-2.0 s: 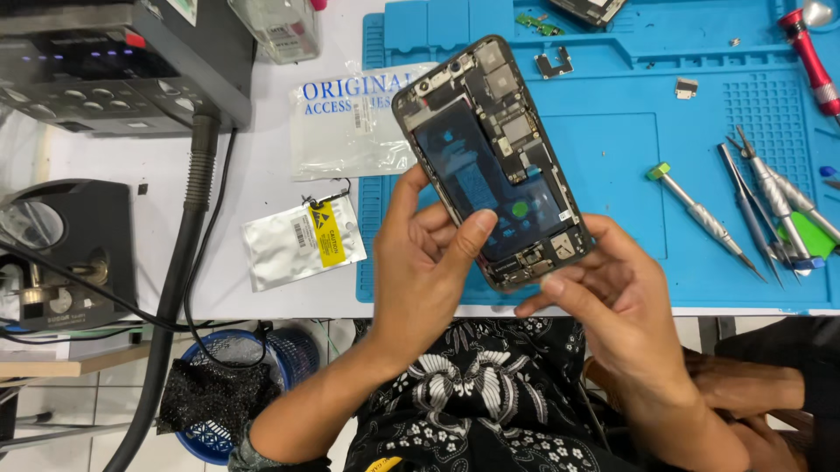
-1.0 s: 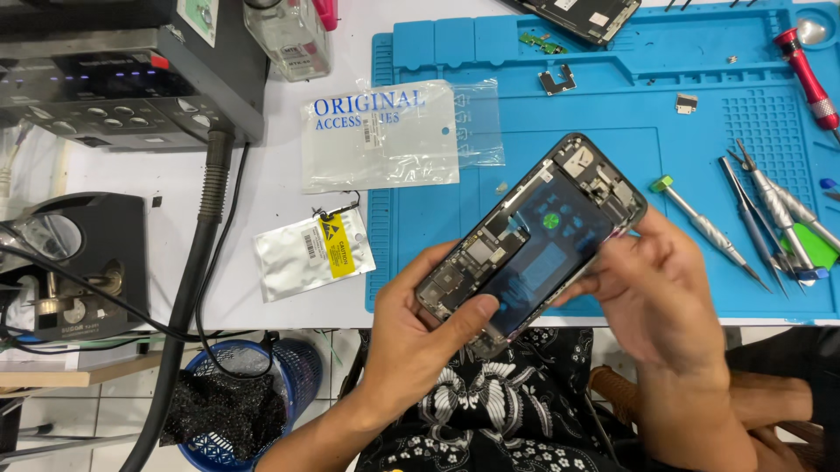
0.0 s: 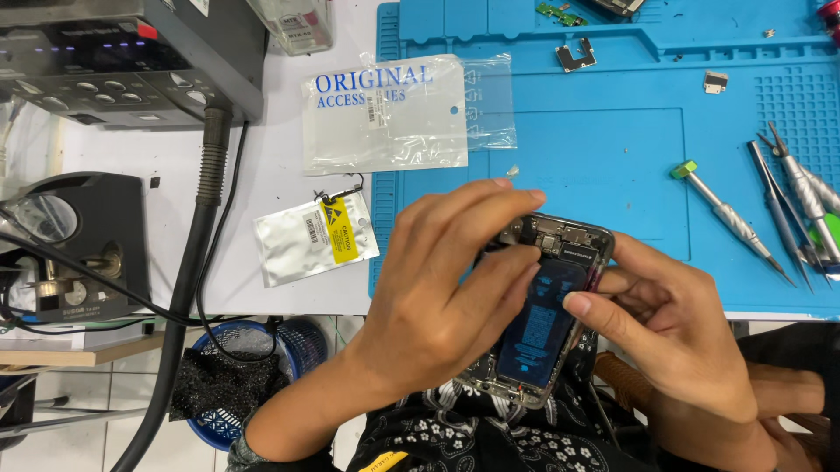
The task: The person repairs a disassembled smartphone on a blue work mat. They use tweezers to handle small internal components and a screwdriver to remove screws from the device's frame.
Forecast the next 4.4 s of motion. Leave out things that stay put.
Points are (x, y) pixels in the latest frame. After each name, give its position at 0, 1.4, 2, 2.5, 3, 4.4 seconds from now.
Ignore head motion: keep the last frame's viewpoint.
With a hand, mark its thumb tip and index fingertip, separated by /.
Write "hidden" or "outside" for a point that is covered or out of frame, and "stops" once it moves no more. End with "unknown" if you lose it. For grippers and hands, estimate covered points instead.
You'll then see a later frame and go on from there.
opened smartphone with exposed battery: (535, 309) (547, 325) (536, 326) (535, 326) (538, 334) (493, 288)
left hand: (531, 262)/(525, 256) (542, 283)/(544, 290) (527, 286)/(540, 282) (523, 282)/(538, 279) (514, 299)/(521, 265) (495, 254)/(492, 209)
right hand: (571, 301)/(563, 265) (574, 330)/(573, 263) (570, 327)/(568, 263) (569, 323)/(563, 259) (577, 332)/(571, 264) unknown

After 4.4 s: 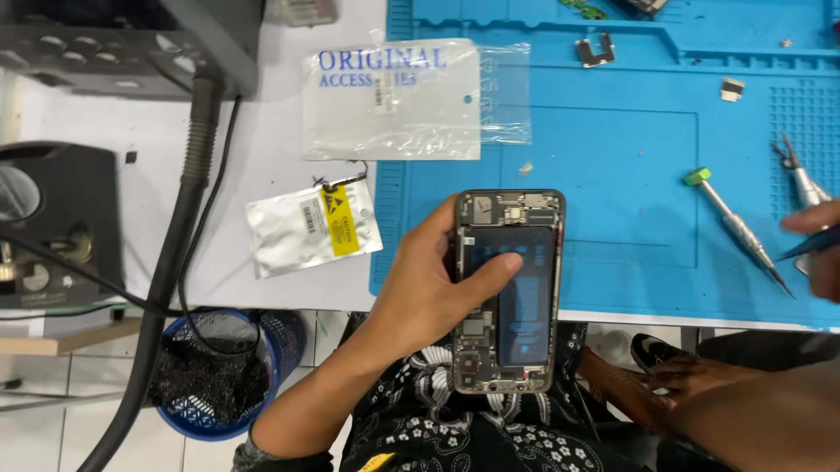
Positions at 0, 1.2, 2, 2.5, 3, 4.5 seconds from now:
opened smartphone with exposed battery: (508, 291) (503, 289) (502, 255) (515, 254) (539, 270) (502, 282)
metal tweezers: hidden (664, 262) (612, 297) (599, 289) (606, 292) (727, 235)
left hand: (515, 257)/(508, 208) (511, 264)/(500, 212) (498, 217)/(480, 175) (499, 241)/(485, 161) (525, 266)/(521, 213) (465, 228)/(562, 230)

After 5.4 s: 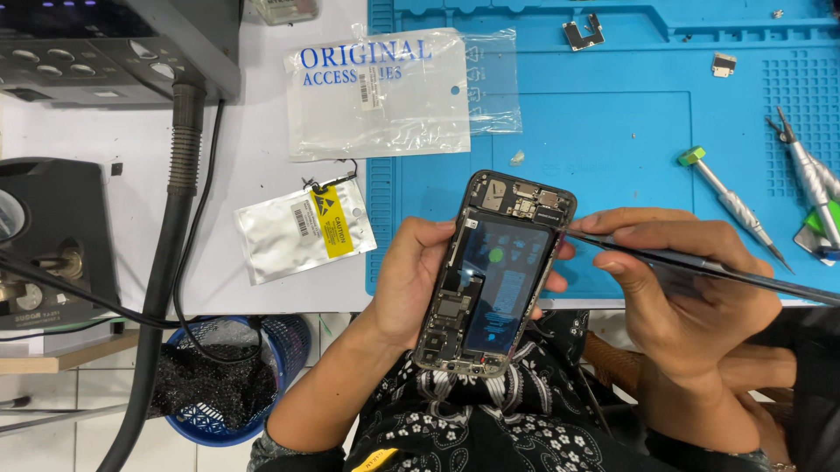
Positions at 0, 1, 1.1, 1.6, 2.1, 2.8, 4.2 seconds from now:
opened smartphone with exposed battery: (493, 273) (496, 275) (497, 275) (497, 272) (486, 262) (482, 265) (470, 272)
metal tweezers: (702, 266) (677, 292) (677, 285) (687, 261) (652, 201) (618, 199) (618, 199)
left hand: (458, 223)/(556, 224) (462, 223)/(556, 228) (463, 223)/(556, 225) (461, 221)/(554, 218) (435, 183)/(536, 186) (427, 191)/(523, 192) (409, 191)/(523, 196)
right hand: (602, 254)/(624, 239) (593, 255)/(618, 265) (595, 251)/(625, 271) (635, 251)/(657, 242) (633, 233)/(652, 210) outside (682, 403)/(660, 392)

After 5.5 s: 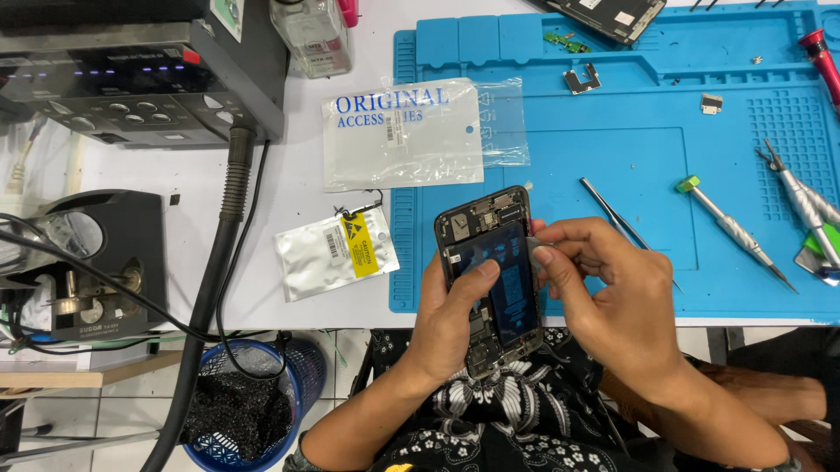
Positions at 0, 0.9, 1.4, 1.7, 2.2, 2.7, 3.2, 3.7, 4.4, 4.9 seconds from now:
opened smartphone with exposed battery: (490, 282) (493, 283) (499, 284) (502, 286) (505, 285) (509, 286) (508, 288) (511, 286) (522, 289) (522, 291)
white plastic opening pick: (534, 249) (541, 257) (546, 253) (553, 256) (558, 258) (561, 260) (564, 268) (564, 267) (570, 270) (567, 279)
left hand: (497, 258)/(520, 221) (500, 261)/(514, 230) (507, 266)/(508, 231) (514, 271)/(509, 233) (519, 270)/(511, 234) (519, 269)/(515, 236) (517, 270)/(514, 235) (518, 265)/(514, 235) (527, 266)/(527, 235) (531, 269)/(525, 241)
right hand: (539, 252)/(538, 243) (545, 253)/(546, 247) (546, 247)/(551, 246) (552, 249)/(557, 265) (555, 256)/(563, 271) (558, 260)/(566, 278) (567, 258)/(571, 269) (565, 256)/(574, 273) (570, 270)/(581, 283) (568, 279)/(576, 287)

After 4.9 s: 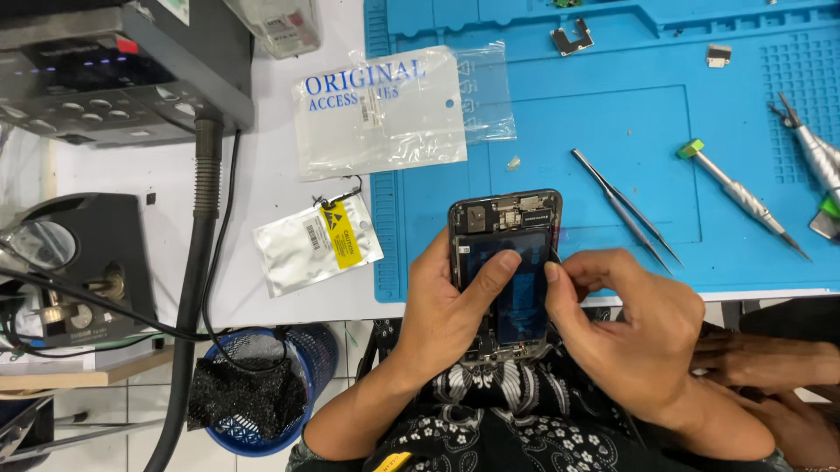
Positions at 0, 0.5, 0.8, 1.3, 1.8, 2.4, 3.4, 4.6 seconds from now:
opened smartphone with exposed battery: (505, 277) (505, 276) (506, 277) (507, 278) (507, 278) (508, 281) (508, 268) (523, 268)
white plastic opening pick: (554, 261) (564, 263) (563, 266) (563, 267) (564, 274) (585, 288) (580, 232) (580, 232)
left hand: (513, 254)/(509, 221) (516, 259)/(508, 224) (520, 261)/(512, 227) (519, 256)/(513, 222) (519, 256)/(513, 222) (521, 259)/(514, 233) (509, 235)/(508, 199) (508, 244)/(505, 226)
right hand: (557, 260)/(566, 268) (566, 261)/(570, 274) (566, 266)/(567, 280) (558, 272)/(567, 283) (561, 277)/(568, 283) (585, 279)/(589, 294) (534, 284)/(529, 234) (541, 286)/(539, 234)

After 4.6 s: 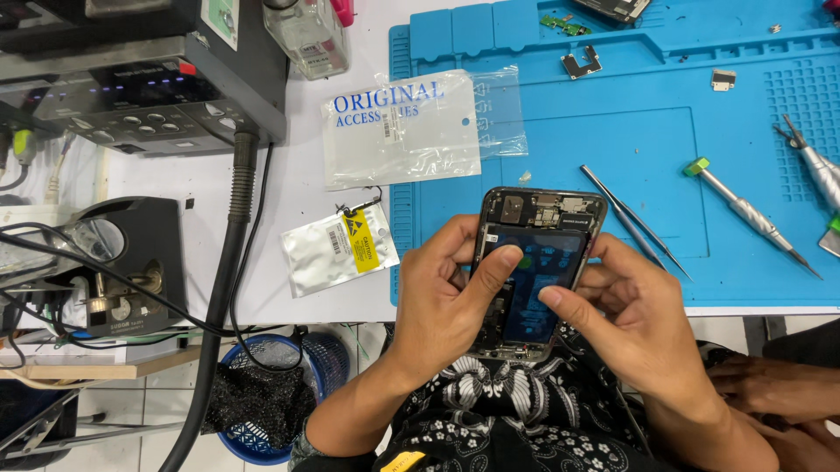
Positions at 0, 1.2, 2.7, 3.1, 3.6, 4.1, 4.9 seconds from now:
opened smartphone with exposed battery: (530, 274) (562, 298) (583, 322) (589, 329) (591, 333) (597, 340) (578, 314)
left hand: (515, 249)/(514, 234) (542, 311)/(533, 281) (552, 336)/(548, 310) (556, 345)/(554, 315) (548, 347)/(549, 319) (544, 355)/(554, 325) (546, 331)/(542, 305)
right hand: (547, 292)/(546, 244) (584, 281)/(577, 268) (592, 327)/(576, 305) (600, 334)/(580, 311) (599, 341)/(578, 316) (596, 346)/(579, 320) (576, 315)/(573, 301)

